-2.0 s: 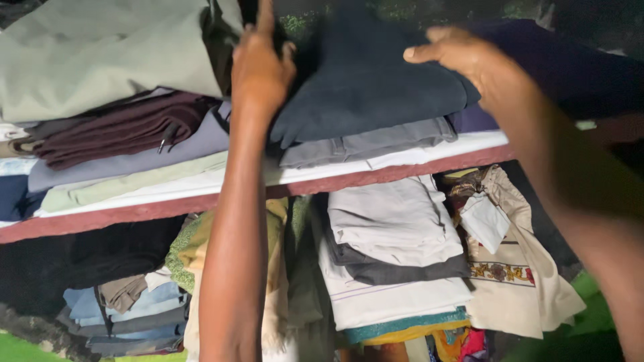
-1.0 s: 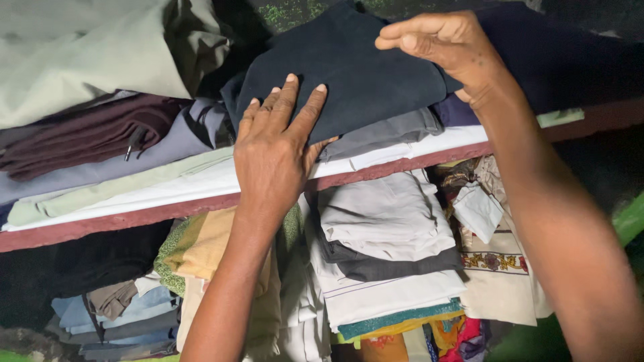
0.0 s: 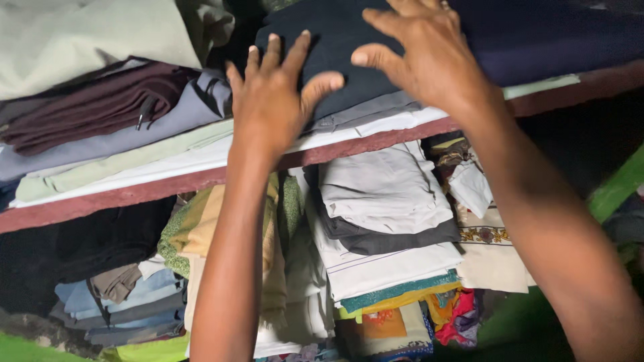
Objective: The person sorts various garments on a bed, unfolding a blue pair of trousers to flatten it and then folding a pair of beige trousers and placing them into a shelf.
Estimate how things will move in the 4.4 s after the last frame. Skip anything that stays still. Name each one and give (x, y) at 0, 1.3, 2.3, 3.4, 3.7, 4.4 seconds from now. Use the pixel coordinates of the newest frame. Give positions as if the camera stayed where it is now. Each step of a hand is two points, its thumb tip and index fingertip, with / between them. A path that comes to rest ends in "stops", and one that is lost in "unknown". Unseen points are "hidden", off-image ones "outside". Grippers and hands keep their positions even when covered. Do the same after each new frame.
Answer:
dark blue folded trousers: (337, 50) (294, 108) hidden hidden hidden hidden
left hand: (342, 85)/(301, 38) outside/(340, 359) outside unknown
right hand: (354, 66)/(370, 19) outside/(443, 331) unknown

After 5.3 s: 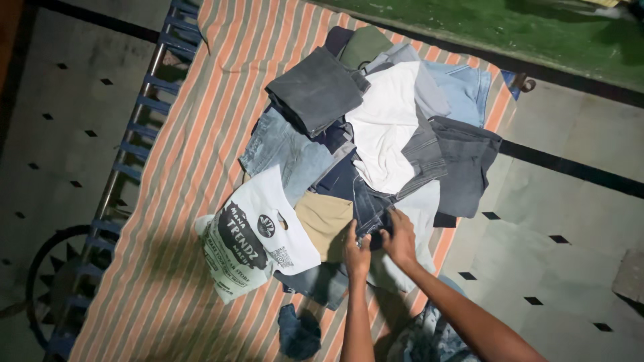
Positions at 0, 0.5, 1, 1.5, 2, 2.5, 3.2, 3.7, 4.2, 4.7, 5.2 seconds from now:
beige trousers: (325, 223) (329, 220) (359, 220) (370, 211) (376, 208) (426, 228) (568, 281) outside outside outside outside
dark denim jeans: (371, 213) (355, 269) stops
left hand: (370, 236)/(355, 221) (348, 240)/(334, 223) (397, 249)/(372, 224) (352, 237)/(339, 225) (350, 235)/(342, 231) (373, 233)/(387, 218) (529, 288)/(514, 270) outside outside outside (549, 309)/(578, 268)
right hand: (381, 232)/(388, 212) (346, 229)/(349, 220) (412, 220)/(412, 218) (383, 220)/(380, 186) (389, 237)/(372, 215) (489, 273)/(469, 269) outside/(643, 321) outside outside outside outside

